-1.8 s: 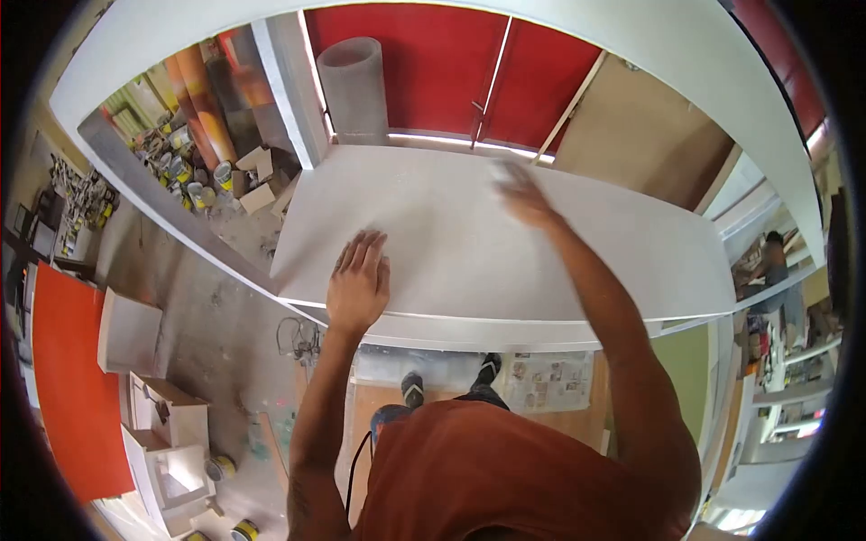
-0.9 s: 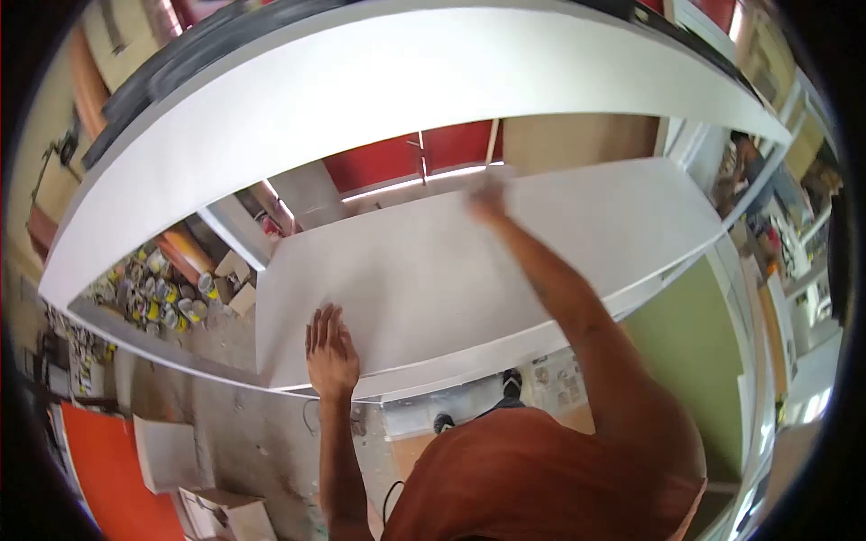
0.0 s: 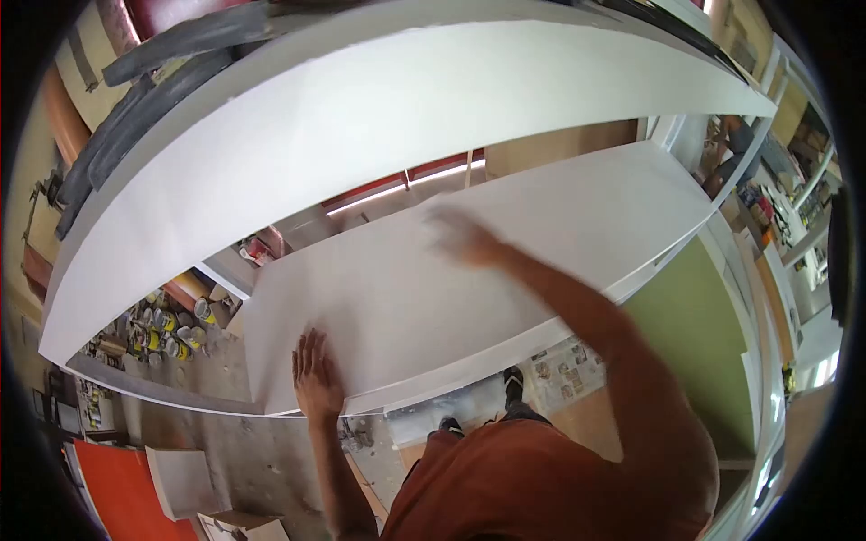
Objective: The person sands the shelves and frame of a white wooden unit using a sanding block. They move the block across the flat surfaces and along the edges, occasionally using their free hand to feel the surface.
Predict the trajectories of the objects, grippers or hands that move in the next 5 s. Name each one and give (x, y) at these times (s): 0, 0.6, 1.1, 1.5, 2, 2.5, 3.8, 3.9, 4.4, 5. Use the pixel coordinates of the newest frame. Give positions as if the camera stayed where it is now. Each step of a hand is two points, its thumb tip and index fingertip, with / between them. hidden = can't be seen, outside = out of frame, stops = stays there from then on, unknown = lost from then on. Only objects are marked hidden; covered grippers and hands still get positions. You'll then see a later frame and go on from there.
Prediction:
grey sanding block: (444, 220) (354, 269) (411, 240) (565, 227) (468, 305) (368, 347) (330, 381) (381, 363) (393, 372) (440, 358)
left hand: (327, 358)/(322, 336) (333, 359)/(325, 336) (333, 358)/(322, 334) (335, 360)/(316, 330) (324, 365)/(314, 338) (315, 368)/(317, 344) (401, 450)/(410, 449) (424, 458)/(429, 458) (449, 487)/(448, 479) (461, 505)/(454, 497)
right hand: (440, 245)/(434, 218) (367, 300)/(357, 261) (397, 265)/(409, 232) (540, 239)/(542, 217) (474, 343)/(468, 312) (400, 403)/(376, 362) (382, 398)/(346, 392) (427, 382)/(391, 378) (428, 384)/(399, 383) (473, 371)/(442, 372)

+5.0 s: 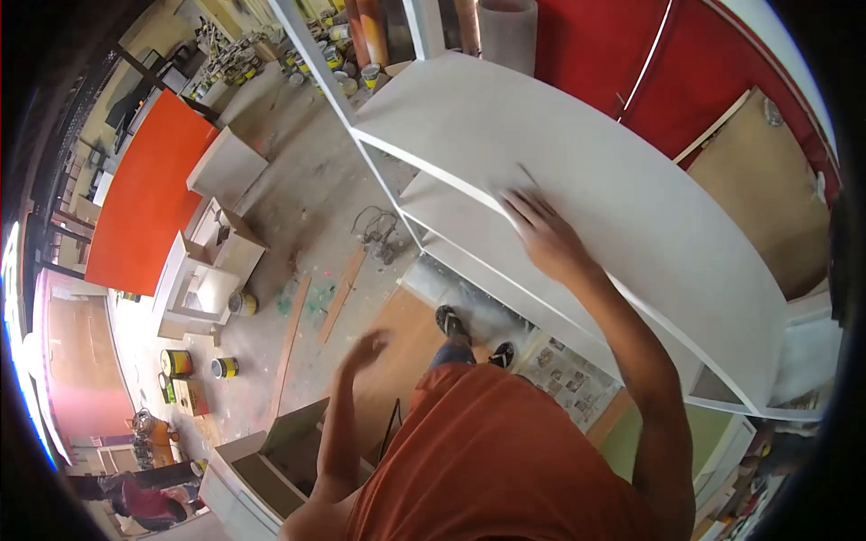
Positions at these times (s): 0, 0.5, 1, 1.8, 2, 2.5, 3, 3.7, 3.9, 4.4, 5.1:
grey sanding block: (516, 191) (562, 218) (390, 148) (441, 155) (501, 194) (470, 170) (444, 151) (450, 163) (552, 208) (444, 150) (430, 138)
left hand: (386, 343)/(391, 333) (388, 260)/(406, 254) (396, 151)/(428, 127) (412, 169)/(447, 164) (480, 215)/(521, 200) (444, 196)/(483, 178) (425, 185)/(463, 163) (434, 197)/(471, 166) (532, 243)/(573, 212) (431, 188)/(461, 147) (429, 175)/(459, 139)
right hand: (525, 230)/(506, 201) (565, 257)/(554, 220) (400, 171)/(389, 152) (674, 274)/(688, 273) (678, 264)/(694, 271) (674, 269)/(693, 275) (673, 269)/(692, 273) (704, 326)/(718, 317) (705, 294)/(719, 290) (716, 302)/(725, 287) (717, 305)/(727, 289)

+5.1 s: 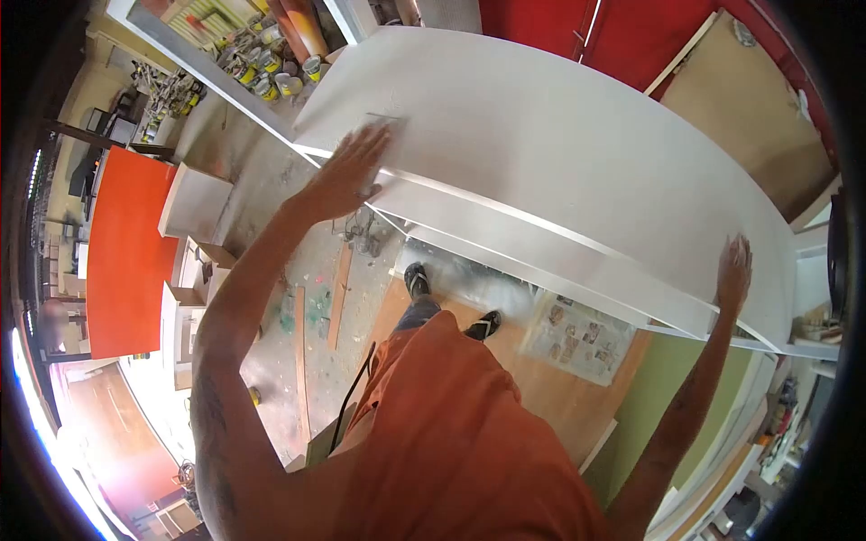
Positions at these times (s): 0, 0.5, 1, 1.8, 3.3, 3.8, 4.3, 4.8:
grey sanding block: (379, 139) (369, 149) (431, 163) (355, 147) (409, 164) (394, 142) (621, 231) (648, 229)
left hand: (389, 181)/(414, 132) (366, 194)/(392, 155) (409, 199)/(430, 160) (356, 187)/(375, 149) (398, 206)/(421, 165) (396, 183)/(418, 143) (587, 246)/(635, 234) (607, 273)/(654, 232)

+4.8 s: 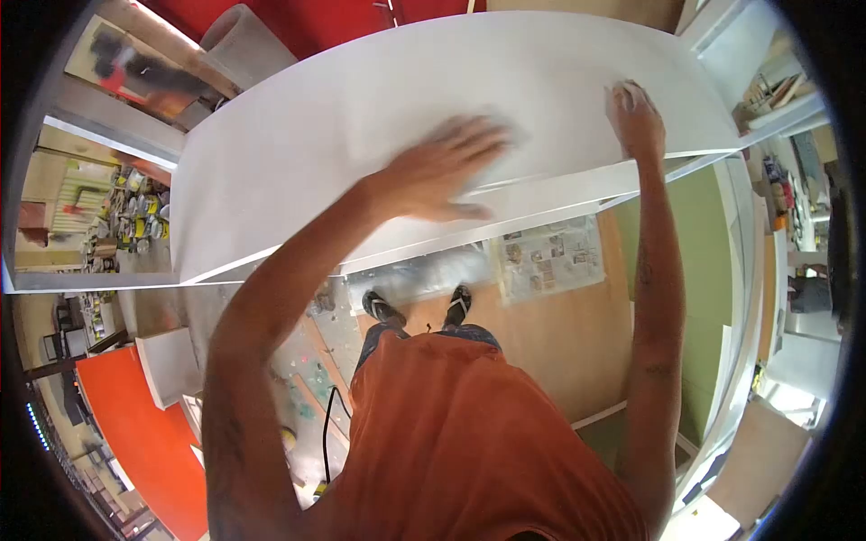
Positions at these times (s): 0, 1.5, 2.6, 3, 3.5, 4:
grey sanding block: (490, 142) (250, 89) (244, 184) (247, 125) (235, 100) (274, 121)
left hand: (478, 213)/(498, 141) (280, 76)/(261, 65) (274, 202)/(248, 177) (277, 121)/(253, 106) (263, 89)/(244, 85) (298, 138)/(281, 110)

